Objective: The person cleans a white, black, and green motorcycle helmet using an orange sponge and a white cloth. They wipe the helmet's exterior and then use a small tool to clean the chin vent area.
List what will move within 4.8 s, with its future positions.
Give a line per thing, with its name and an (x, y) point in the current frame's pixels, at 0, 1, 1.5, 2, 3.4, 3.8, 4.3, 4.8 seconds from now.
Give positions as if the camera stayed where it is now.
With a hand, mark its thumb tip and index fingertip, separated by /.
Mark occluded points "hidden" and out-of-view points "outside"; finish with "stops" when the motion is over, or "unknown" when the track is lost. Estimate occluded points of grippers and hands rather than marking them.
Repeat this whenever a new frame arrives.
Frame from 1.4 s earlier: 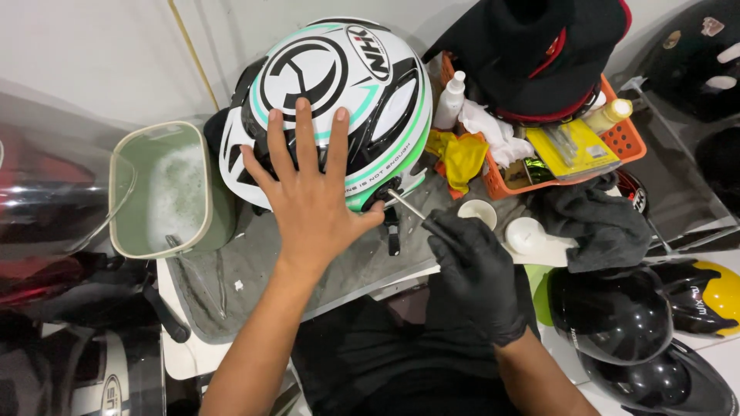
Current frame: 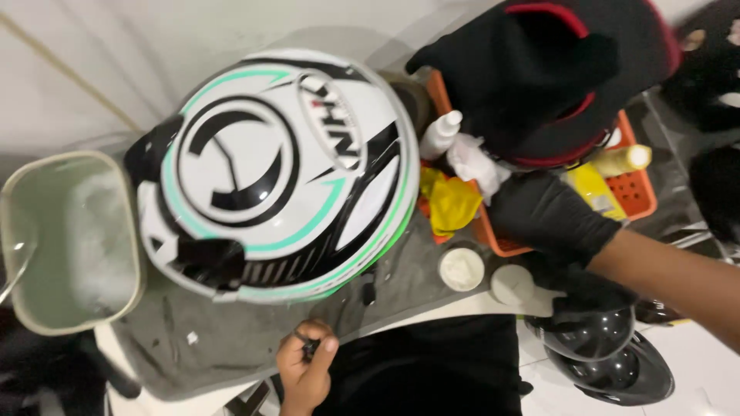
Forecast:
white, black and green helmet: (277, 176) (288, 147) (296, 164) (246, 220) (237, 214) stops
black-handled screwdriver: (310, 346) (250, 327) (257, 356) (220, 396) (170, 348) (176, 344) (180, 333) (181, 338)
left hand: (330, 334)/(327, 348) (272, 302)/(252, 329) (272, 338)/(255, 355) (292, 367)/(230, 393) (253, 338)/(188, 378) (250, 338)/(194, 381) (250, 319)/(194, 366) (227, 322)/(201, 370)
right hand: (504, 196)/(501, 181) (434, 251)/(451, 244) (363, 279)/(397, 265) (288, 285)/(300, 278) (353, 297)/(364, 287) (328, 334)/(325, 322) (332, 305)/(330, 318) (332, 311)/(326, 319)

